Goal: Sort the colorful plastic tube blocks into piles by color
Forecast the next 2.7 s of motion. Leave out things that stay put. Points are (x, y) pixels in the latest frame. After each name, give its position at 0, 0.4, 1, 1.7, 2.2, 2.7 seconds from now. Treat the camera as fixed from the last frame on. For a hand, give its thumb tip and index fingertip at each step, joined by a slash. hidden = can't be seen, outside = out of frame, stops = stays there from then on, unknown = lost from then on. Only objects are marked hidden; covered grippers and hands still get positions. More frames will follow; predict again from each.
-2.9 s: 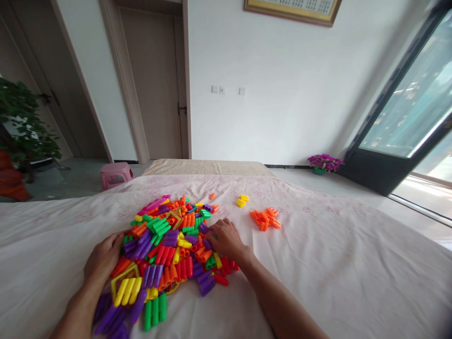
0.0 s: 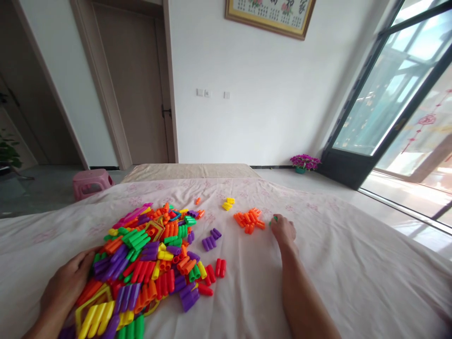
green tube block: (194, 274) (194, 274) (194, 274) (214, 228) (273, 221) (268, 217)
right hand: (275, 217)/(275, 214) (253, 214)/(250, 210) (213, 244)/(210, 239) (215, 238)/(212, 227) (274, 223)/(274, 214) (238, 236)/(240, 212)

